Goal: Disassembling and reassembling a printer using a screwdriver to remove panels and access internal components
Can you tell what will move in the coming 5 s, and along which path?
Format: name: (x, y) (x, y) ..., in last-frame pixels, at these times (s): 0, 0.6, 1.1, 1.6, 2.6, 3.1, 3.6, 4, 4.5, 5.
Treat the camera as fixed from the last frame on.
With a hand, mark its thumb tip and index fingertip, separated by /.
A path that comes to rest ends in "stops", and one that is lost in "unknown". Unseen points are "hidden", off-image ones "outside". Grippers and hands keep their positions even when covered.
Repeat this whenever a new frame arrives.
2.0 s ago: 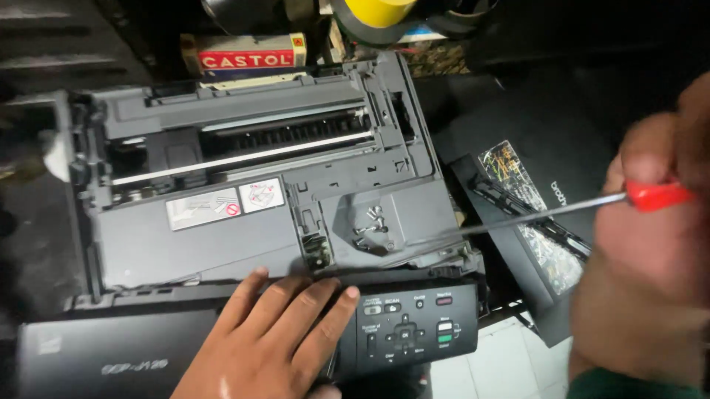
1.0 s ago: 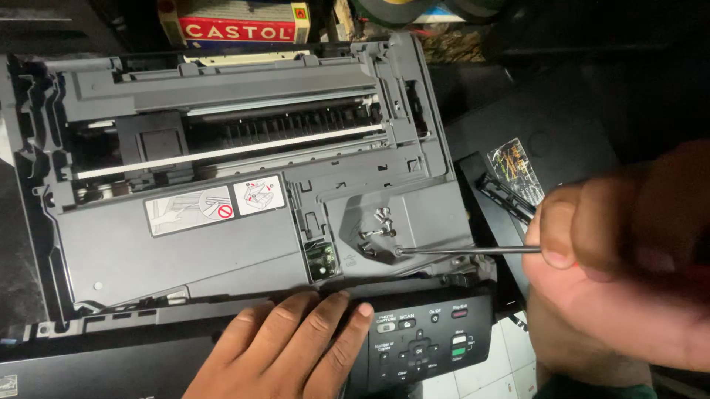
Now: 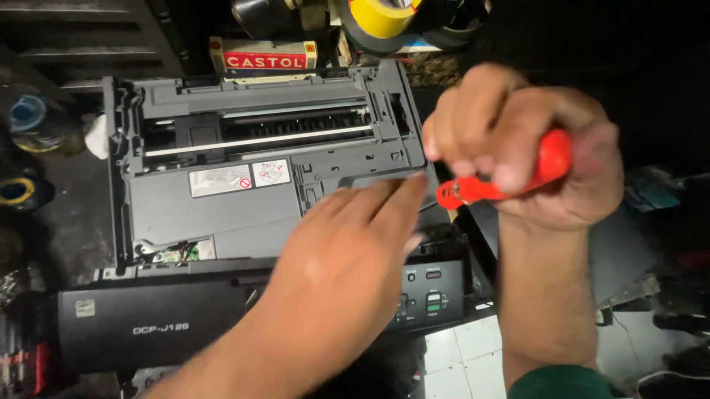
red-handled screwdriver: (477, 188) (469, 157) (460, 146) (459, 136) (509, 174) (553, 178) (704, 170) (540, 143) (603, 321) (603, 321)
black DCP-J125 control panel: (261, 314) (261, 314) (261, 314) (261, 314) (261, 314) (261, 314) (261, 314) (279, 298) (278, 295) (266, 276)
left hand: (406, 242)/(414, 187) (440, 201)/(421, 190) (431, 203)/(439, 183) (428, 203)/(422, 189) (363, 225)/(368, 226) (355, 218)/(370, 219) (388, 220)/(375, 207) (320, 345)/(342, 223) (328, 342)/(331, 235) (318, 310)/(312, 208)
right hand: (599, 123)/(503, 173) (572, 109)/(524, 89) (540, 100)/(502, 65) (538, 96)/(483, 56) (660, 114)/(533, 135) outside/(618, 148) outside (525, 149)/(515, 115) (458, 344)/(433, 228) (416, 271)/(395, 219)

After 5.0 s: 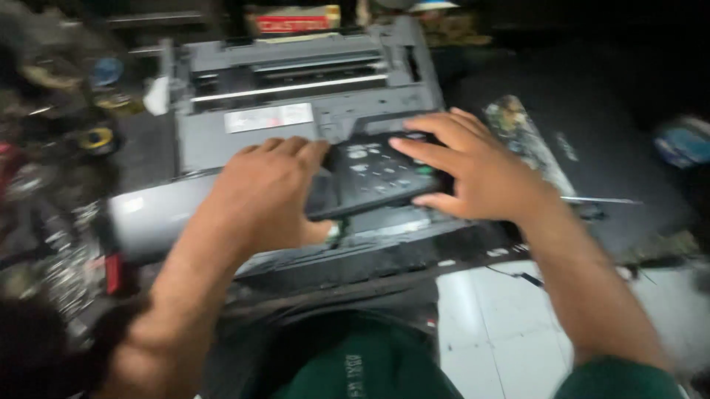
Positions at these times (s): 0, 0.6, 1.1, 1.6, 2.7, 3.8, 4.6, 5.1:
long black plastic trim strip: (543, 161) (543, 161) (543, 161) hidden hidden (333, 322) (331, 304) (318, 292)
left hand: (329, 231)/(323, 142) (338, 225)/(328, 136) (399, 238)/(396, 190) (471, 253)/(490, 223) (469, 247)/(490, 228) (288, 355)/(294, 319) (284, 307)/(281, 291) (272, 287)/(275, 278)
right hand: (420, 203)/(394, 144) (508, 133)/(458, 72) (545, 117)/(480, 62) (631, 96)/(610, 64) (491, 219)/(497, 208) (519, 220)/(511, 217) (399, 292)/(397, 282) (389, 285)/(395, 270)

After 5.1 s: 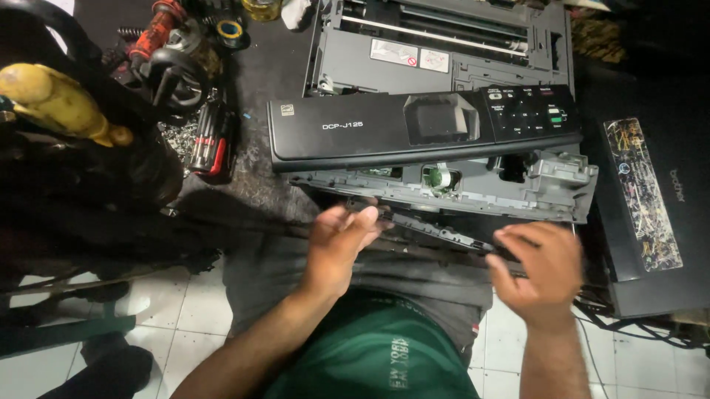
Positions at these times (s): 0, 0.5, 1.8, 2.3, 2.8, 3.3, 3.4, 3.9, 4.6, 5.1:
long black plastic trim strip: (427, 228) (426, 216) (439, 206) (436, 204) (430, 205) (436, 265) (433, 259) (419, 236) (425, 203) (431, 200)
left hand: (373, 213)/(373, 208) (373, 208)/(372, 210) (373, 201)/(363, 224) (381, 203)/(384, 218) (374, 203)/(365, 221) (361, 234)/(373, 228) (369, 234)/(376, 226) (358, 239)/(371, 243) (345, 202)/(287, 172) (341, 208)/(289, 187)
right hand: (488, 249)/(499, 237) (490, 218)/(488, 202) (512, 198)/(505, 205) (507, 201)/(504, 205) (510, 199)/(503, 205) (495, 215)/(498, 213) (486, 247)/(491, 227) (452, 258)/(438, 223) (465, 226)/(441, 189) (470, 222)/(443, 185)

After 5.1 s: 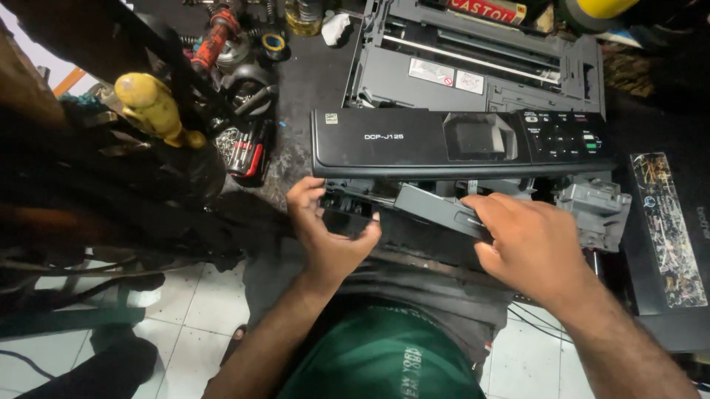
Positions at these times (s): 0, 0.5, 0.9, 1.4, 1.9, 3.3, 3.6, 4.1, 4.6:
long black plastic trim strip: (460, 216) (460, 220) (454, 239) (450, 237) (445, 241) (460, 245) (445, 250) (442, 230) (437, 227)
small dark plastic cover: (349, 207) (352, 212) (345, 214) (324, 225) (294, 184) (291, 162) stops
left hand: (370, 217)/(324, 194) (375, 239)/(329, 211) (370, 213)/(324, 187) (348, 231)/(305, 209) (317, 187)/(268, 127) (353, 211)/(313, 176) (359, 206)/(313, 171) (367, 206)/(328, 168) (371, 202)/(327, 162)
right hand: (494, 241)/(469, 203) (492, 243)/(471, 204) (499, 231)/(480, 219) (502, 218)/(487, 219) (493, 241)/(478, 222) (466, 283)/(449, 263) (492, 266)/(469, 247) (466, 241)/(455, 240) (469, 240)/(455, 232)

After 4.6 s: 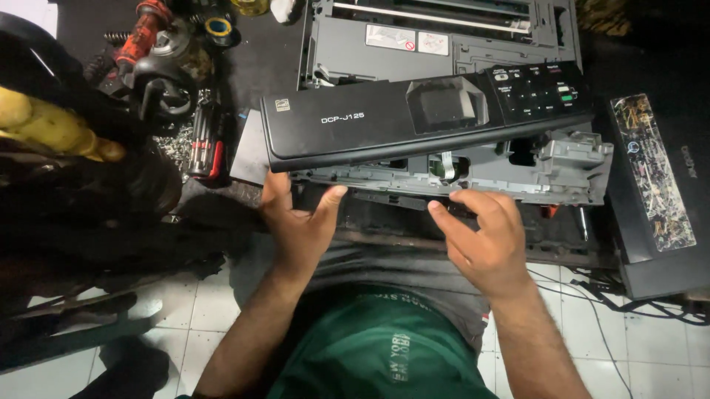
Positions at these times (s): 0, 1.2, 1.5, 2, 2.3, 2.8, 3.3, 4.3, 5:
long black plastic trim strip: (416, 203) (414, 193) (413, 192) (409, 201) (450, 203) (450, 203) (450, 203) (450, 204) (440, 207)
left hand: (344, 185)/(290, 150) (342, 185)/(285, 147) (339, 190)/(281, 163) (349, 213)/(272, 180) (350, 220)/(270, 185) (351, 216)/(272, 184) (352, 221)/(271, 185) (353, 223)/(276, 182) (350, 200)/(262, 177)
right hand: (449, 212)/(433, 206) (454, 200)/(436, 202) (437, 204)/(447, 196) (443, 208)/(465, 184) (554, 212)/(591, 194) (563, 199)/(565, 191) (556, 212)/(551, 213) (535, 210)/(558, 212) (530, 206)/(544, 185)

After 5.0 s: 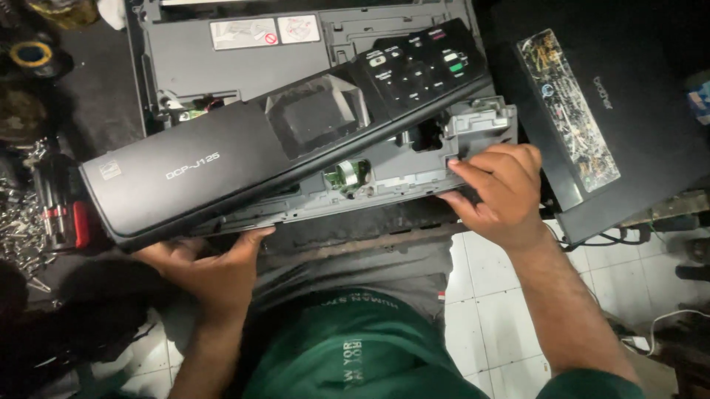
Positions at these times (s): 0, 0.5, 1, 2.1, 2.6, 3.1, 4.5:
left hand: (263, 222)/(137, 233) (281, 226)/(157, 239) (287, 227)/(189, 242) (260, 242)/(161, 214) (264, 282)/(248, 258) (342, 209)/(341, 205) (364, 201)/(340, 177)
right hand: (440, 195)/(452, 167) (390, 201)/(447, 162) (338, 210)/(378, 169) (434, 191)/(522, 148) (510, 175)/(529, 157) (500, 169)/(506, 158) (505, 163)/(506, 155)

